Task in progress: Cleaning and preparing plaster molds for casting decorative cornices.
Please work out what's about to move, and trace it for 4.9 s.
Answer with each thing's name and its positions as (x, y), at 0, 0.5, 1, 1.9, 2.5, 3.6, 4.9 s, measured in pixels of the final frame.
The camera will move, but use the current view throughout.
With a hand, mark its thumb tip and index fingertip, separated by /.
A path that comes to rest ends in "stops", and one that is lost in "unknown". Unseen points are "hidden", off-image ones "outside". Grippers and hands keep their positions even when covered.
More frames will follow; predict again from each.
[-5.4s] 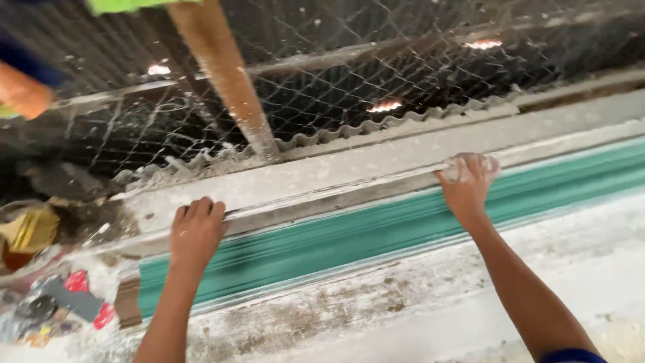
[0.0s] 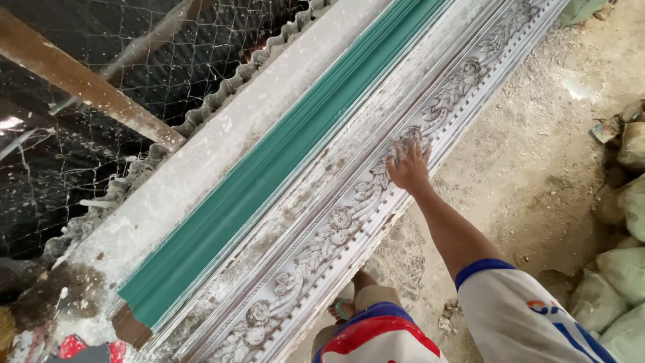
ornate floral cornice mold: (385, 176) (391, 168) (385, 179) (441, 102) stops
green cornice mold: (307, 131) (307, 131) (307, 131) (307, 131) (317, 91) (311, 46) (295, 82)
right hand: (389, 157)/(395, 138) (407, 174)/(427, 175) (411, 176)/(429, 177) (346, 125)/(348, 114) (338, 112)/(338, 116) (316, 38)/(325, 22) (349, 88)/(377, 75)

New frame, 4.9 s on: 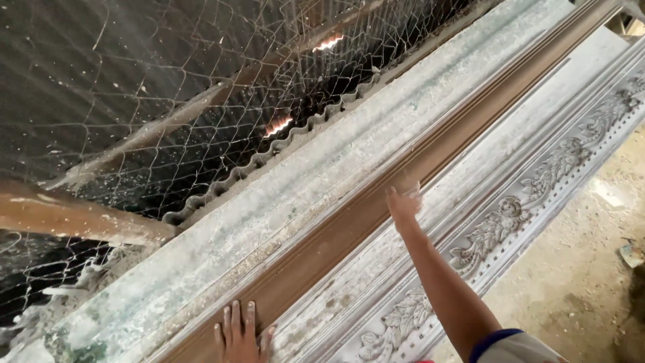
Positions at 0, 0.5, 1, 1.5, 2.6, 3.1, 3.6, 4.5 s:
brown cornice mold: (368, 212) (368, 212) (351, 220) (337, 232) (311, 220) (291, 196) (280, 200) (273, 200)
left hand: (266, 324)/(245, 300) (280, 332)/(270, 297) (273, 335)/(278, 304) (272, 330)/(290, 307) (225, 304)/(225, 286) (194, 242)/(190, 235) (201, 245)/(190, 226) (199, 249)/(192, 230)
right hand: (386, 194)/(419, 184) (410, 181)/(419, 195) (411, 181)/(406, 185) (414, 171)/(408, 176) (404, 146)/(432, 142) (348, 112)/(363, 109) (332, 124)/(359, 113) (344, 152)/(344, 138)

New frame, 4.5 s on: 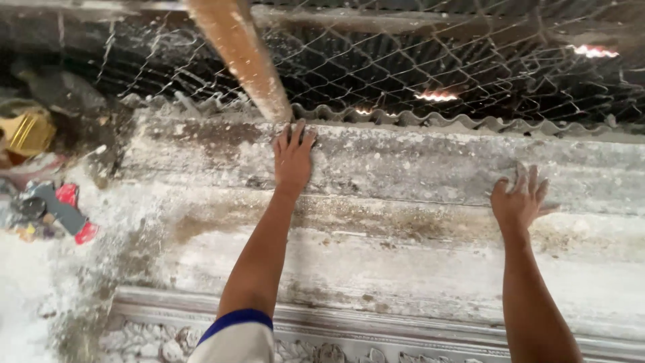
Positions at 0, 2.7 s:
ornate floral cornice mold: (393, 345) (365, 327)
right hand: (506, 181)/(517, 167) outside

